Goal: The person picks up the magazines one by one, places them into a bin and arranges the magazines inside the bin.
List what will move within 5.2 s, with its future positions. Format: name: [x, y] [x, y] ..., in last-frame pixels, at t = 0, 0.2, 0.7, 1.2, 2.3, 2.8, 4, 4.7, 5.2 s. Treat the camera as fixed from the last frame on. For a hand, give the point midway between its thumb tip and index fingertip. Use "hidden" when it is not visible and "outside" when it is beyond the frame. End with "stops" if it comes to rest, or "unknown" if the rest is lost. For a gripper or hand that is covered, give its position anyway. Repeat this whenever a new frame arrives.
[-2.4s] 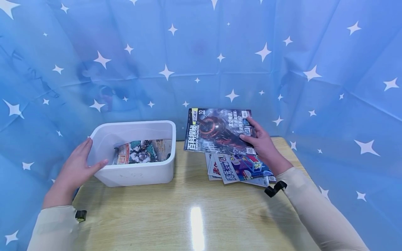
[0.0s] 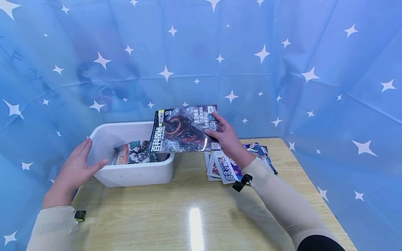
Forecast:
dark magazine with red swirl cover: [186, 128] [182, 129] [174, 129] [166, 129] [151, 133] [148, 134] [144, 135] [138, 137] [134, 138]
right hand: [214, 121] [211, 121] [203, 120] [196, 120] [179, 122] [176, 122] [170, 123] [163, 124] [159, 124]

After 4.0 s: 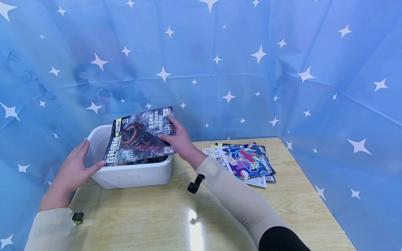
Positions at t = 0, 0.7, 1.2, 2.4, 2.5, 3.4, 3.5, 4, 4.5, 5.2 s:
dark magazine with red swirl cover: [141, 136] [136, 137] [132, 139] [130, 141] [129, 141] [138, 149] [140, 155] stops
right hand: [167, 124] [160, 124] [156, 125] [153, 128] [153, 129] [150, 134] [152, 133] [165, 133] [205, 148] [240, 161]

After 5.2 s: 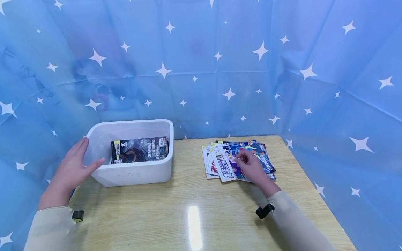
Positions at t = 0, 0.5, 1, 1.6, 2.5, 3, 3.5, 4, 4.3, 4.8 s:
right hand: [241, 159] [251, 158] [261, 158] [268, 156] stops

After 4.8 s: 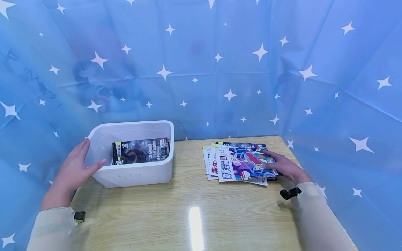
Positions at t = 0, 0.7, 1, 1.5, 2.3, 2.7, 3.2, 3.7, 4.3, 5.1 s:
colorful purple cartoon magazine: [246, 163] [246, 162] [245, 159] [245, 155] [243, 150] [241, 147] [240, 145] [239, 143] [239, 140] [235, 136]
right hand: [268, 158] [268, 158] [269, 156] [269, 152] [269, 147] [267, 144] [267, 142] [266, 140] [265, 138] [263, 134]

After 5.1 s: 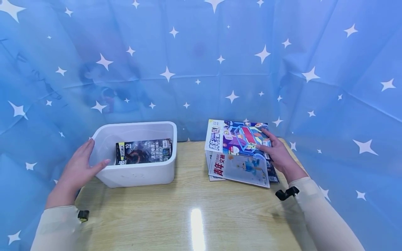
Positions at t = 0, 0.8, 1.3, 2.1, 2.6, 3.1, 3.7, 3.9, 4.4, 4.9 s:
colorful purple cartoon magazine: [237, 137] [233, 135] [229, 132] [223, 131] [216, 130] [207, 129] [196, 129] [192, 129] [180, 130] [170, 132]
right hand: [265, 135] [261, 132] [257, 129] [251, 125] [244, 123] [234, 122] [223, 121] [219, 121] [208, 121] [196, 121]

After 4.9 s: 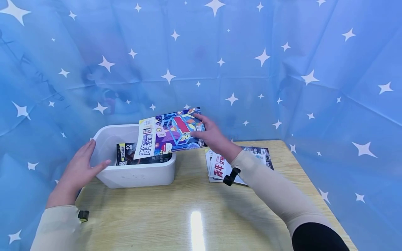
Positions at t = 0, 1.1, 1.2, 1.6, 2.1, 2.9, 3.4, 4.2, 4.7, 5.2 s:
colorful purple cartoon magazine: [171, 133] [153, 137] [151, 137] [146, 139] [142, 139] [135, 141] [132, 142] [137, 150] [146, 157] [146, 157]
right hand: [197, 123] [178, 125] [177, 126] [171, 126] [167, 127] [159, 129] [156, 130] [148, 135] [155, 134] [192, 142]

